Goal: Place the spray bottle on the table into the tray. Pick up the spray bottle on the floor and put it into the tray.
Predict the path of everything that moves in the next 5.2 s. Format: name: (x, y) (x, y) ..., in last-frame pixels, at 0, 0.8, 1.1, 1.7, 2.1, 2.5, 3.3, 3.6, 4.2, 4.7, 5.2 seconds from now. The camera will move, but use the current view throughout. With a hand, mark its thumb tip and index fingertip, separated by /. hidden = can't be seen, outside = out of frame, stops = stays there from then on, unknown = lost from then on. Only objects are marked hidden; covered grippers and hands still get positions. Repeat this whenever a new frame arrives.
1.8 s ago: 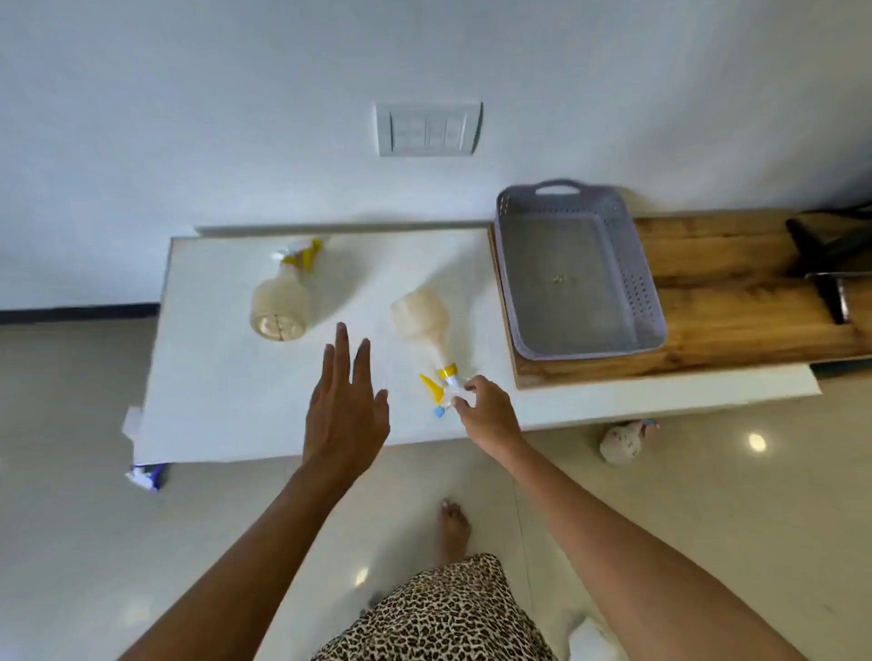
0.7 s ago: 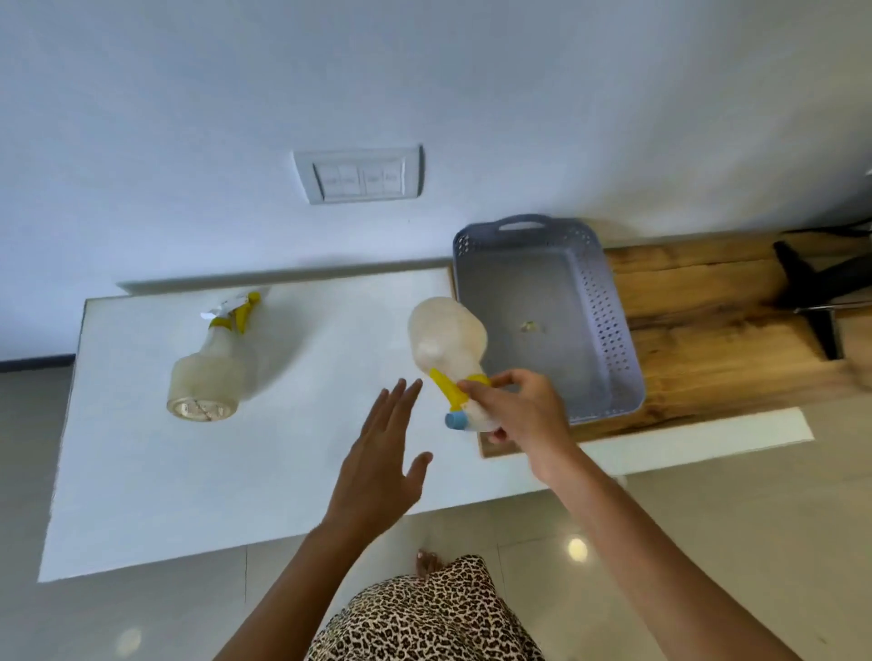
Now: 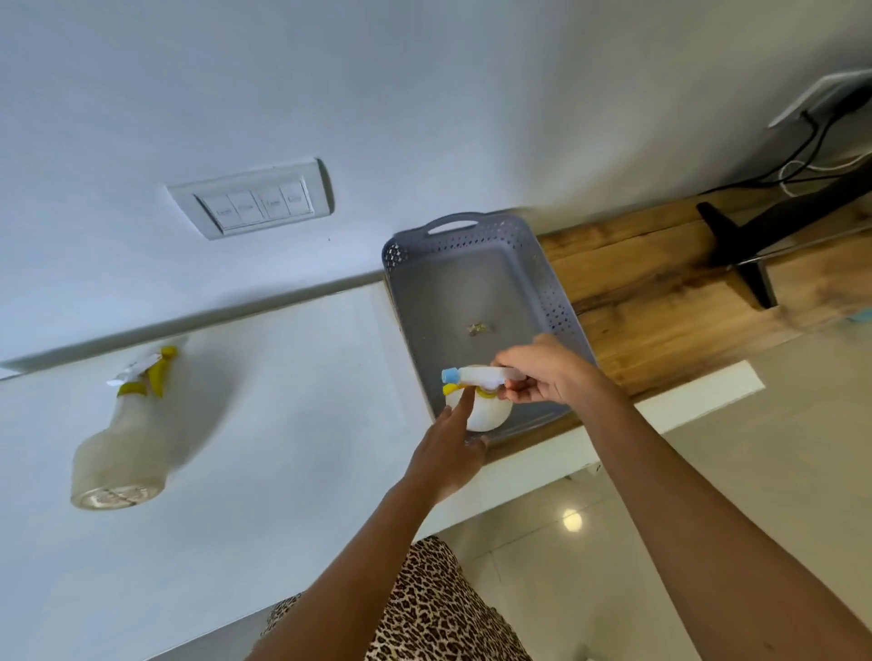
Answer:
spray bottle with yellow trigger and yellow nozzle: (124, 451) (124, 451) (124, 451) (125, 422) (230, 329) (412, 281) (448, 321) stops
left hand: (487, 440)/(475, 379) (244, 463)/(238, 424) (113, 445)/(66, 433) (124, 436)/(105, 429) (189, 368)/(244, 322) (404, 302)/(390, 260) (435, 341)/(433, 309) (382, 356)/(367, 314) outside outside outside
right hand: (497, 367)/(501, 377) (343, 317)/(350, 331) (156, 400)/(172, 416) (143, 379)/(136, 389) (275, 206)/(256, 139) (429, 229)/(419, 190) (444, 309)/(451, 265) (437, 296)/(471, 236) outside outside outside

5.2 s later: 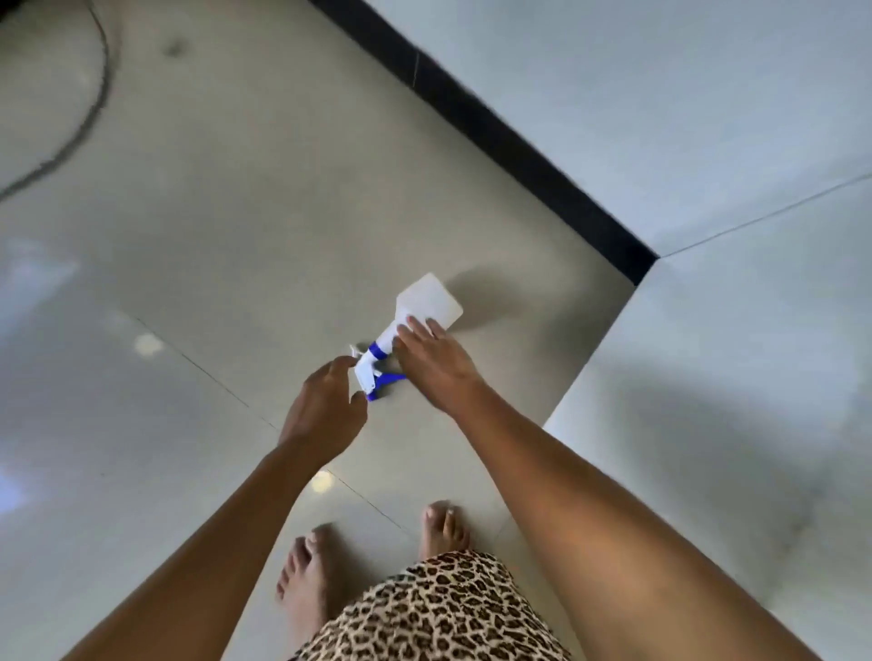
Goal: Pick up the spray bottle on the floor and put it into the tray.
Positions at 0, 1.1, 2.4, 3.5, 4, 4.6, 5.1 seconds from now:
spray bottle with dark blue trigger and collar: (411, 320) hidden hidden outside outside stops

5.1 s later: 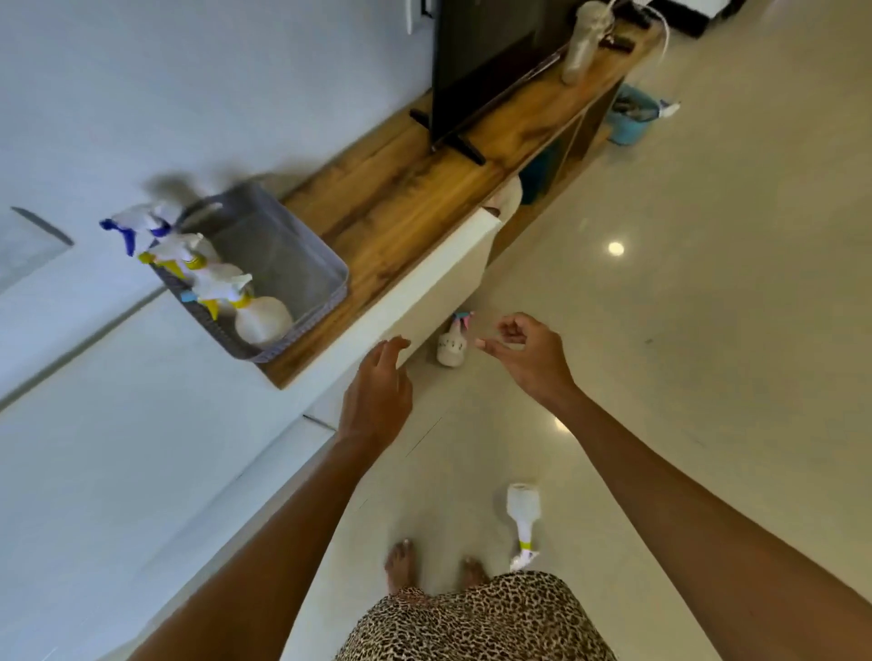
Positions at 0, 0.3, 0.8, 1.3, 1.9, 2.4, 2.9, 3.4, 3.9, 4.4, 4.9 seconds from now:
spray bottle with pink and light blue head: (452, 343) (452, 343) (452, 343) (455, 340) (509, 302) (469, 155) (260, 110) (225, 170) (222, 195) (235, 208) (240, 211)
left hand: (409, 369)/(410, 332) (445, 331)/(444, 302) (468, 337)/(456, 324) (468, 347)/(444, 343) (517, 328)/(492, 297) (466, 201)/(449, 145) (294, 163)/(230, 105) (187, 184)/(151, 163) (178, 196)/(151, 177) (183, 200)/(158, 184) (190, 203)/(167, 186)
right hand: (476, 338)/(492, 325) (492, 314)/(504, 311) (467, 316)/(475, 320) (452, 325)/(457, 336) (509, 291)/(509, 292) (473, 146)/(475, 116) (246, 102)/(257, 54) (209, 159)/(227, 150) (210, 190)/(222, 178) (225, 209)/(235, 197) (239, 204)/(245, 179)

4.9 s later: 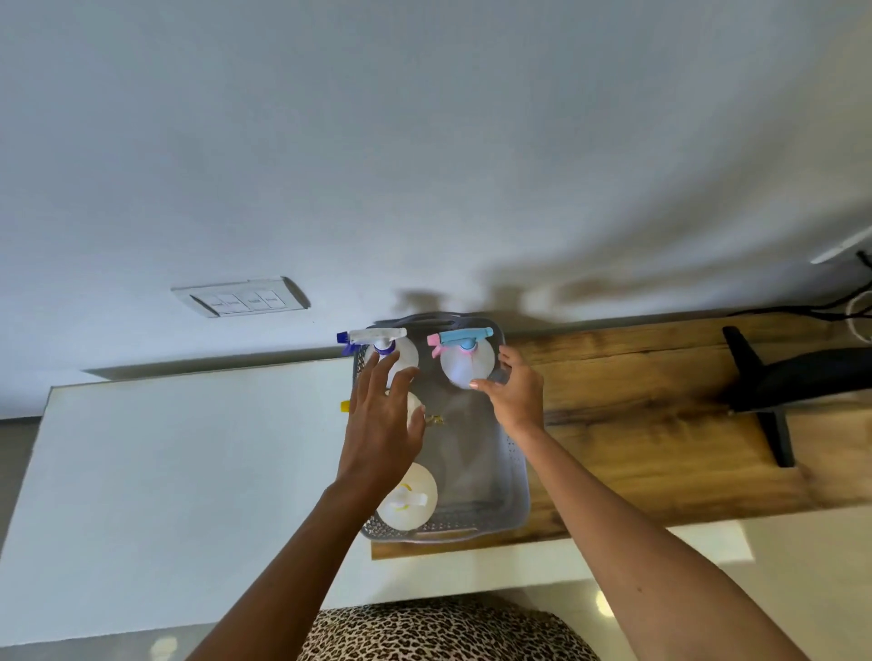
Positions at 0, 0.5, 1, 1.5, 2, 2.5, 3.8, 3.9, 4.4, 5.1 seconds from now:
spray bottle with white head and yellow collar: hidden hidden outside outside outside outside outside outside (508, 495) (471, 409)
left hand: (423, 407)/(415, 367) (463, 621)/(480, 559) outside outside outside outside outside outside (457, 507)/(443, 452) (383, 413)/(371, 375)
right hand: (470, 381)/(495, 351) (536, 563)/(587, 527) outside outside outside outside outside outside (511, 507)/(528, 479) (465, 414)/(473, 399)

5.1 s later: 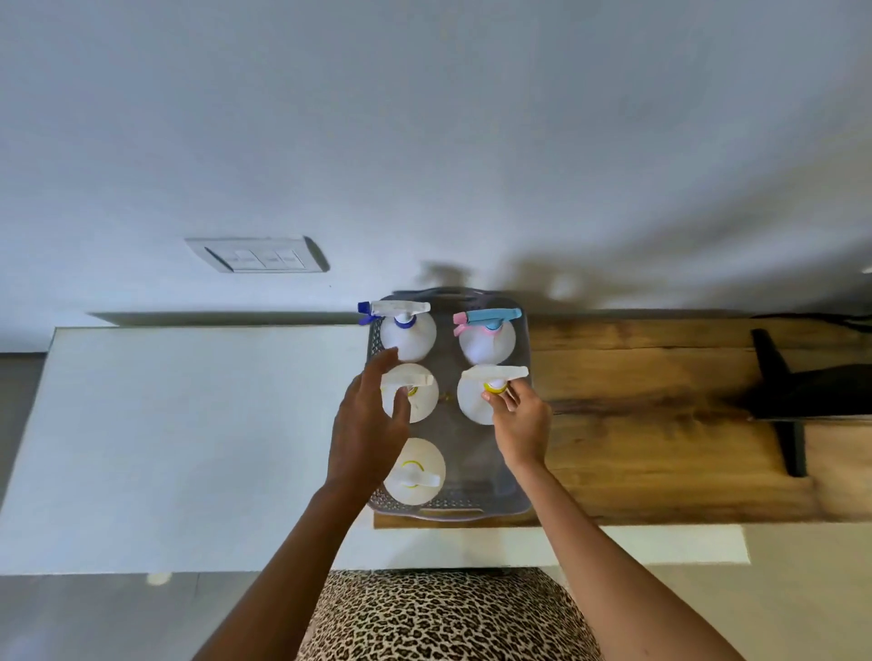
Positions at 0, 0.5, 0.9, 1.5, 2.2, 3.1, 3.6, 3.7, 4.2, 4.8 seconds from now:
left hand: (404, 391)/(394, 350) (400, 405)/(391, 370) (390, 479)/(380, 430) outside outside outside outside outside outside unknown
right hand: (483, 396)/(492, 381) (484, 416)/(501, 393) (507, 453)/(539, 409) outside outside outside outside outside outside unknown

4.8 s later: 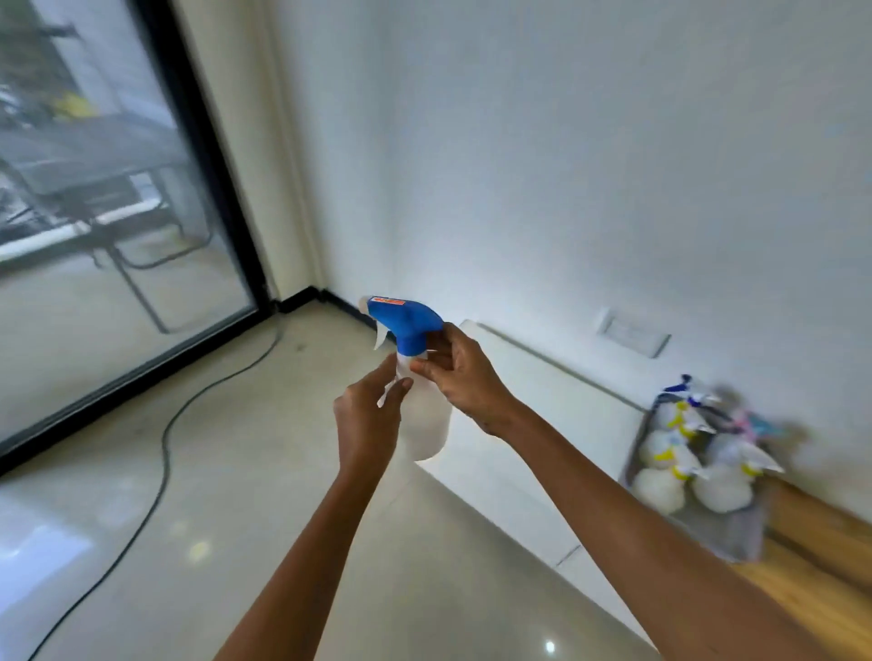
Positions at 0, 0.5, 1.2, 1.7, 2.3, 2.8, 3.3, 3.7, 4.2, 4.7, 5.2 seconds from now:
spray bottle with large blue head and orange label: (420, 393) (743, 418) (772, 474) (753, 484) (782, 477) stops
gray perforated plastic tray: (699, 474) (699, 474) (699, 474) (699, 474) (699, 474) (687, 476) (676, 480) (676, 499) (678, 496) (669, 436) (549, 390)
left hand: (415, 378)/(408, 348) (722, 405)/(719, 384) (731, 453)/(744, 445) (721, 441)/(739, 433) (727, 406)/(734, 403) (745, 388)/(736, 392) (747, 409)/(721, 414) (707, 419)/(703, 424) (698, 406)/(694, 411) (626, 346)/(630, 351) (491, 322)/(497, 326)
right hand: (416, 363)/(423, 333) (716, 396)/(729, 377) (751, 498)/(764, 484) (728, 512)/(741, 503) (723, 519)/(748, 542) (704, 523)/(702, 536) (699, 537)/(705, 538) (719, 557)/(733, 567) (738, 559)/(759, 567) (773, 470)/(776, 462) (616, 404)/(616, 390)

